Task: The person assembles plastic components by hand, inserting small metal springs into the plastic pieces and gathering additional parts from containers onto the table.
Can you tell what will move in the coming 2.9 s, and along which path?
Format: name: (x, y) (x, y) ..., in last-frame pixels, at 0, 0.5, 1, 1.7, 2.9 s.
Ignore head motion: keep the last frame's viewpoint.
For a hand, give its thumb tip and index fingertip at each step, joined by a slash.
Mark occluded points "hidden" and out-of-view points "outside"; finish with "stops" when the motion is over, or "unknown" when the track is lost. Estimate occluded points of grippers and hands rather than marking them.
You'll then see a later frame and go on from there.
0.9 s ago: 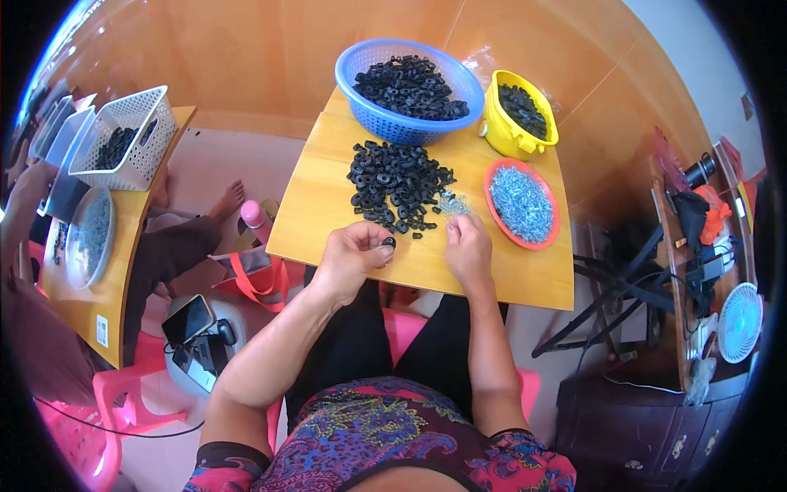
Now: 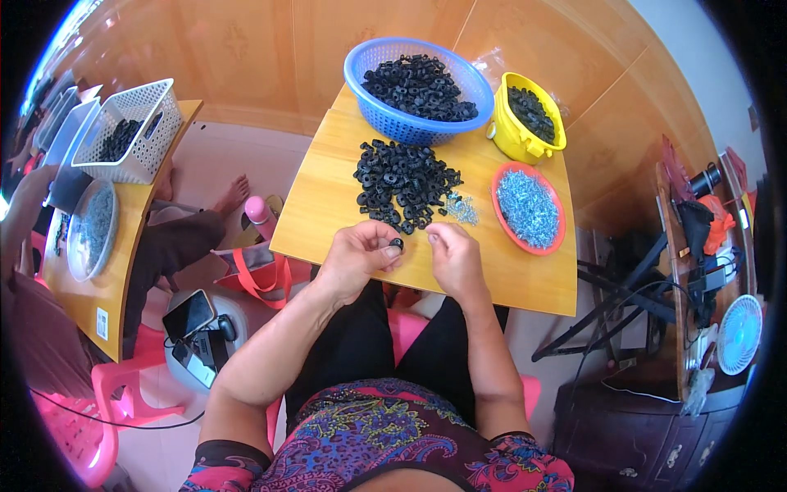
small black plastic piece: (396, 244) (408, 251) (407, 255) (402, 244) (409, 254)
small metal spring: (432, 236) (419, 250) (414, 255) hidden hidden
right hand: (431, 238)/(431, 231) (424, 255)/(420, 246) (420, 254)/(418, 253) (419, 248)/(413, 239) (420, 257)/(420, 259)

